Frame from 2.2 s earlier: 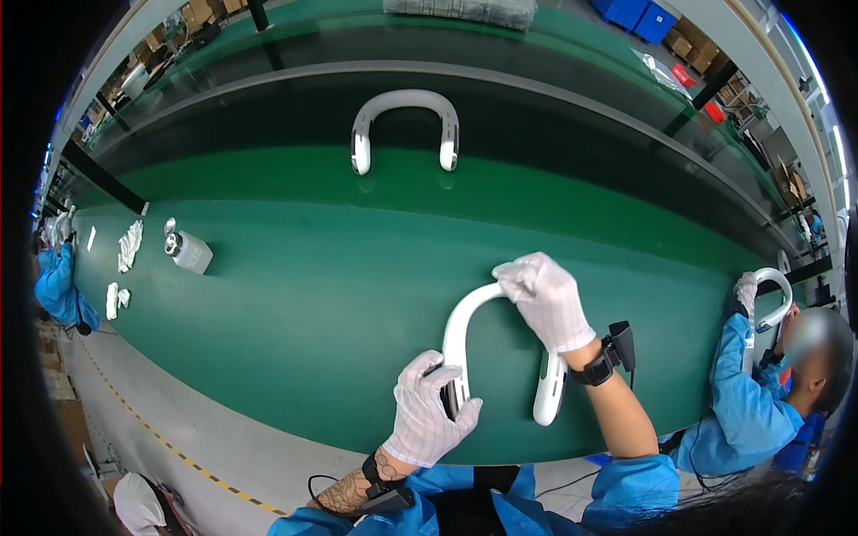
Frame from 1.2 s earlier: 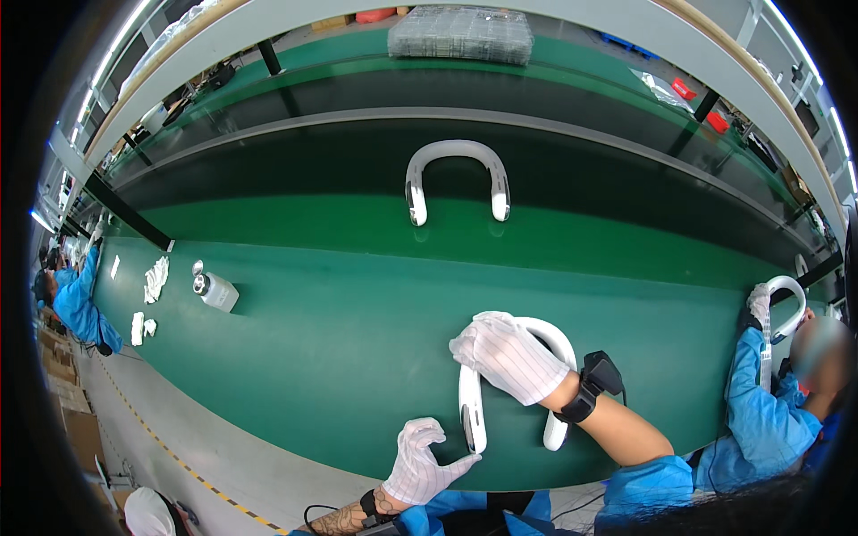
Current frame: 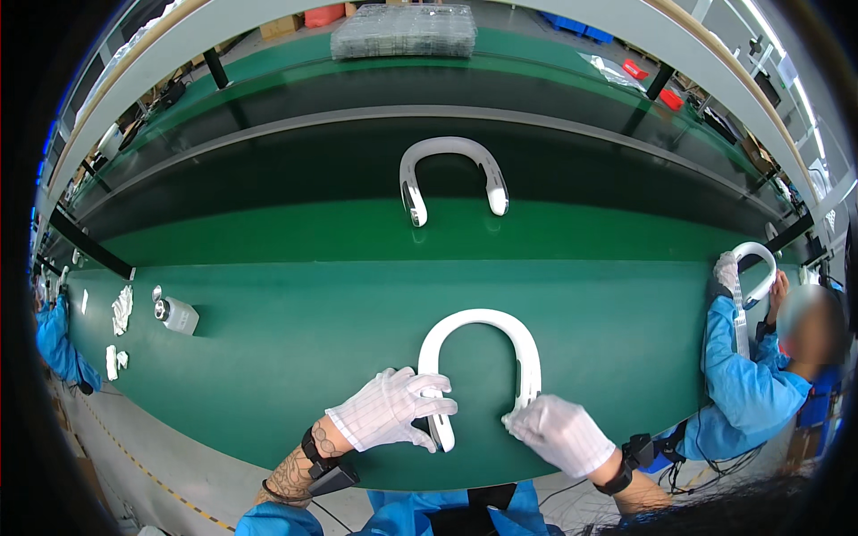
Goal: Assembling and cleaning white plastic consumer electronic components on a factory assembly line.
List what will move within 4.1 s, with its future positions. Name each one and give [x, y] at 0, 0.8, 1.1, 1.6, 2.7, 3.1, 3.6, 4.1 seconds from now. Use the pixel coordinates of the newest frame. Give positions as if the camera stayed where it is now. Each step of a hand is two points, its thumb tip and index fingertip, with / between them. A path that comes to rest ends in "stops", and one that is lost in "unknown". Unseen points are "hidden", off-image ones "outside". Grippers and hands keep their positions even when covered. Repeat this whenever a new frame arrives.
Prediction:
white U-shaped neck fan: [477, 316] [474, 314] [468, 313] [472, 312] [466, 331] [460, 326] [383, 213] [383, 154]
crumpled white cleaning wipe: [509, 419] [512, 432] [498, 363] [504, 366] hidden hidden hidden hidden
left hand: [428, 450]/[450, 412] [423, 458]/[437, 417] [427, 458]/[437, 416] [427, 408]/[426, 375] [448, 360]/[454, 359] [431, 362]/[453, 368] [354, 267]/[358, 255] [350, 165]/[349, 155]
right hand: [524, 426]/[524, 423] [525, 434]/[534, 437] [509, 360]/[518, 357] [516, 362]/[523, 360] [480, 352]/[488, 336] [454, 356]/[454, 345] [456, 271]/[464, 275] [446, 281]/[446, 281]

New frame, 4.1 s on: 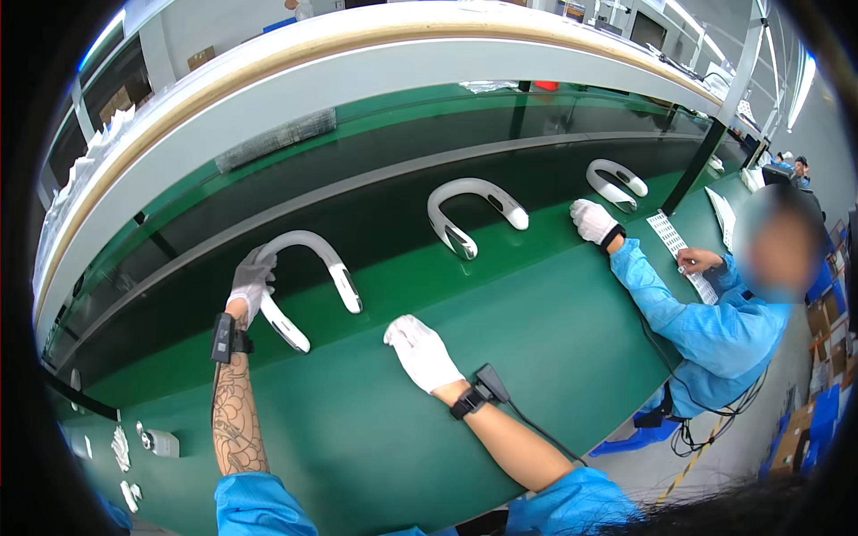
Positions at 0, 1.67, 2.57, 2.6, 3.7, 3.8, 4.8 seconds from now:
white U-shaped neck fan: [298, 239] [370, 228] stops
left hand: [273, 257]/[270, 248] [305, 339]/[308, 335] [305, 338]/[308, 335] [304, 339]/[307, 335] [334, 348]/[329, 337] [333, 347]/[329, 336] [310, 345]/[312, 346]
right hand: [392, 337]/[392, 337] [382, 312]/[373, 309] [371, 317]/[363, 310] [369, 320]/[361, 314] [351, 345]/[345, 337] [351, 345]/[344, 339] [345, 340]/[339, 337]

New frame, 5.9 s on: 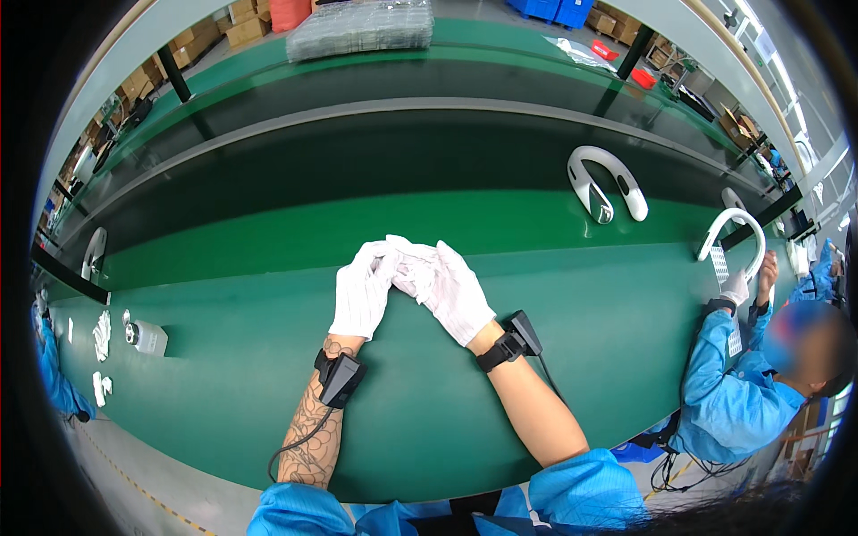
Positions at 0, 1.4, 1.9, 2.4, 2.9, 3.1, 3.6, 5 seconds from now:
crumpled white cleaning wipe: [414, 275] [425, 322] [425, 322] [425, 322] [425, 322] [425, 322] [425, 322] [425, 313]
left hand: [394, 257]/[393, 249] [396, 258]/[393, 256] [397, 255]/[393, 249] [382, 255]/[381, 250] [403, 263]/[398, 257] [402, 267]/[398, 263] [380, 255]/[374, 253] [421, 309]/[417, 306]
right hand: [441, 240]/[396, 243] [450, 235]/[405, 232] [453, 235]/[413, 228] [452, 234]/[408, 227] [473, 229]/[428, 214] [466, 230]/[426, 217] [469, 232]/[424, 209] [432, 254]/[424, 232]

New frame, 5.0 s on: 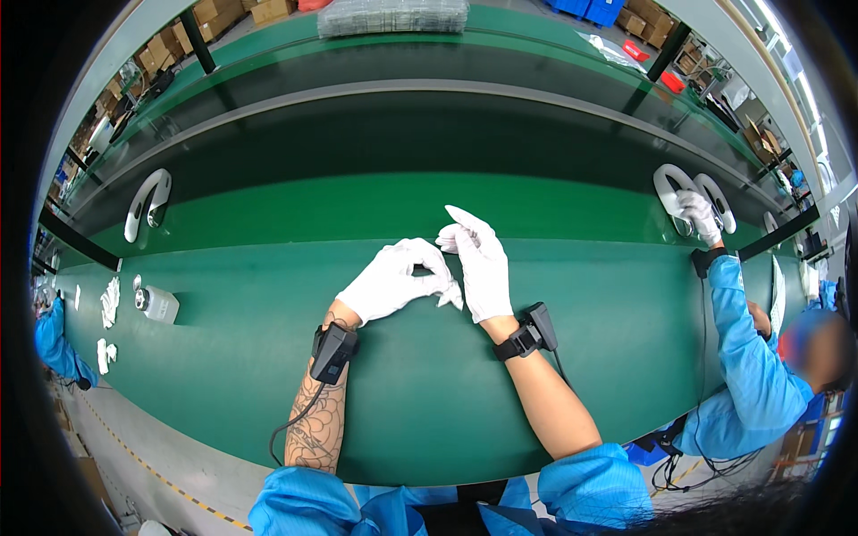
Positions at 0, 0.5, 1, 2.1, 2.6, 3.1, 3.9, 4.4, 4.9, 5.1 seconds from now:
crumpled white cleaning wipe: [449, 292] [439, 245] [414, 246] [441, 300] [429, 301] [283, 301] [105, 291] [131, 282] stops
left hand: [445, 288]/[441, 285] [429, 237]/[435, 241] [391, 240]/[393, 236] [453, 328]/[445, 316] [443, 321]/[439, 314] [432, 301]/[427, 292] [92, 291]/[93, 291] [107, 370]/[105, 371] stops
right hand: [460, 233]/[454, 211] [430, 246]/[438, 208] [446, 242]/[439, 235] [473, 258]/[435, 264] [457, 263]/[420, 275] [442, 271]/[417, 265] [466, 264]/[458, 250] [501, 264]/[497, 259] [475, 268]/[474, 267] [460, 275]/[461, 274]

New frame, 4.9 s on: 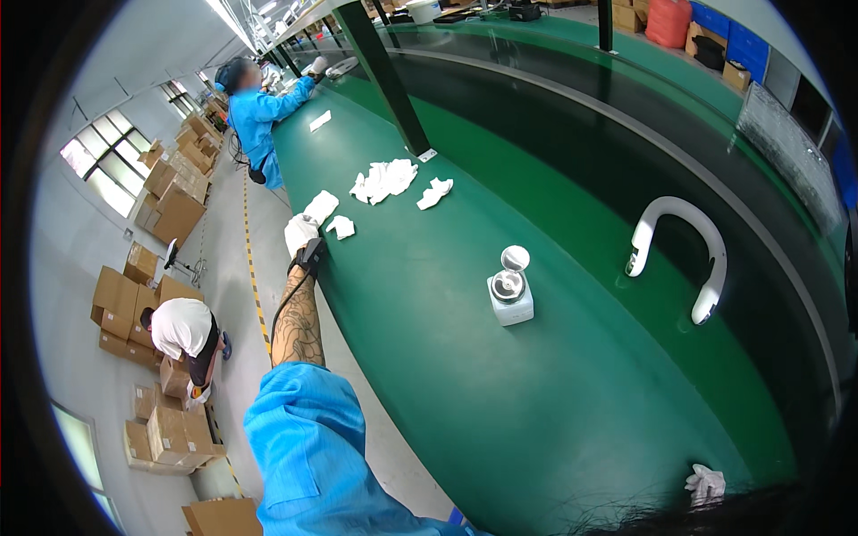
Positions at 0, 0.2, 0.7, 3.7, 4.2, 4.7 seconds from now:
right hand: [706, 471]/[702, 465] [702, 476]/[698, 469] [693, 471]/[690, 464] [678, 461]/[666, 458] [672, 461]/[662, 455] [662, 460]/[656, 450]

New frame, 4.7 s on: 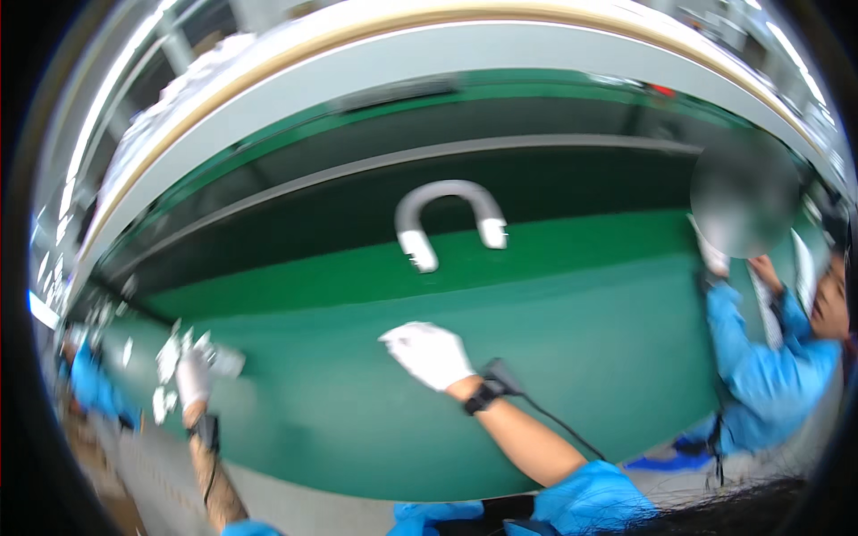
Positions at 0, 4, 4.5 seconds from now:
right hand: [368, 354]/[363, 352] [393, 339]/[394, 341] [300, 396]/[275, 376]

